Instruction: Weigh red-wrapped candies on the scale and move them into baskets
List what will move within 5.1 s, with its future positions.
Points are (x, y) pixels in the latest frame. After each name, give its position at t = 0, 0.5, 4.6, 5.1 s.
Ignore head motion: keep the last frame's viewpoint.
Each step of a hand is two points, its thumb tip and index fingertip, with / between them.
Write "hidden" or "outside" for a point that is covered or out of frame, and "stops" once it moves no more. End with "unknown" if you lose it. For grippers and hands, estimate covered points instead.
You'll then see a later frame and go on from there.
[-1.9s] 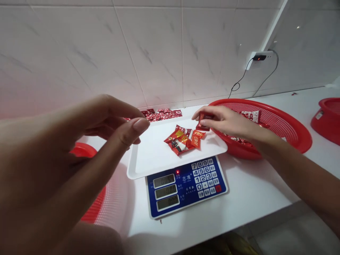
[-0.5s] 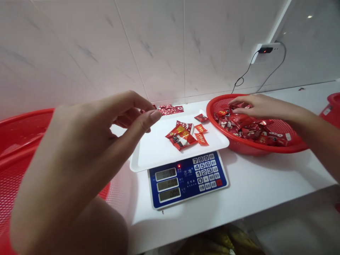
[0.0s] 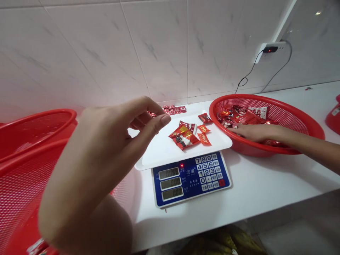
bunch of red and orange candy packets: (185, 135) (194, 133) (229, 232) hidden
handful of dark red candy packets: hidden hidden (226, 124) (198, 105)
small orange-red candy: hidden hidden (230, 149) (196, 141)
dark red packet with white label: hidden hidden (212, 136) (187, 124)
red and gold candy packet: hidden hidden (217, 119) (189, 107)
left hand: (169, 117)/(162, 120) (207, 146)/(199, 112) (237, 249)/(240, 241) unknown
right hand: (240, 133)/(223, 129) (237, 134)/(223, 134) (219, 127)/(218, 116) (187, 115)/(191, 105)

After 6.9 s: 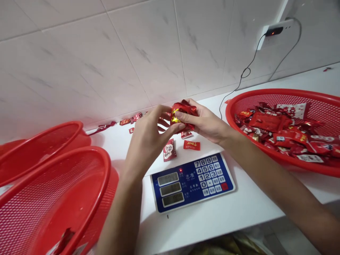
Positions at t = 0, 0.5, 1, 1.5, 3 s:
handful of dark red candy packets: (184, 112) (183, 116) (198, 100) (195, 101) (206, 115)
small orange-red candy: (192, 145) (192, 145) (192, 145) (192, 145) (195, 139)
red and gold candy packet: (176, 115) (174, 118) (171, 130) (171, 130) (184, 126)
left hand: (182, 124)/(176, 116) (177, 125)/(172, 117) (168, 126)/(162, 119) (160, 117)/(156, 112) (203, 142)/(194, 125)
right hand: (171, 115)/(178, 112) (172, 122)/(177, 111) (190, 105)/(192, 95) (189, 106)/(190, 96) (202, 119)/(199, 115)

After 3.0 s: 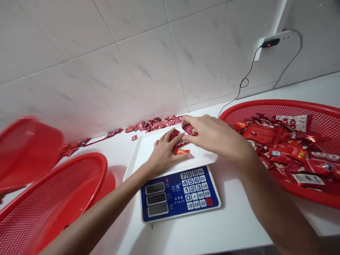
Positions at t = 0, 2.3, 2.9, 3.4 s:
right hand: (185, 134)/(184, 129) (262, 144)/(254, 147) (178, 137)/(176, 131) (179, 129)/(171, 118)

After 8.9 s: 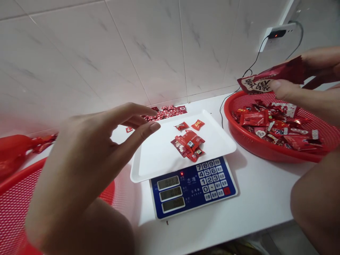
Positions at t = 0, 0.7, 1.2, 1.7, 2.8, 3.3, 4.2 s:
bunch of red candy packets: (189, 144) (189, 144) (193, 143) (195, 142) (174, 108) (170, 117) (178, 141)
left hand: (154, 123)/(152, 116) (180, 127)/(177, 122) (198, 158)/(196, 138) (191, 152)/(195, 138) (174, 111)/(176, 103) (171, 118)/(170, 114) (180, 136)/(175, 132)

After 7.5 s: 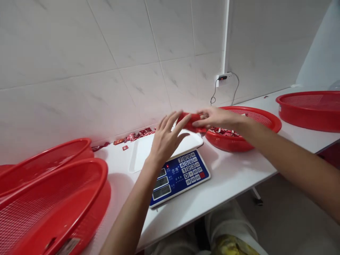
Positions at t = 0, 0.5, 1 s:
large flat red packet: (191, 122) (151, 142) (158, 152)
left hand: (183, 130)/(185, 116) (150, 145)/(151, 140) (132, 141)/(142, 143)
right hand: (190, 123)/(190, 123) (210, 132)/(213, 136) (214, 134)/(213, 136)

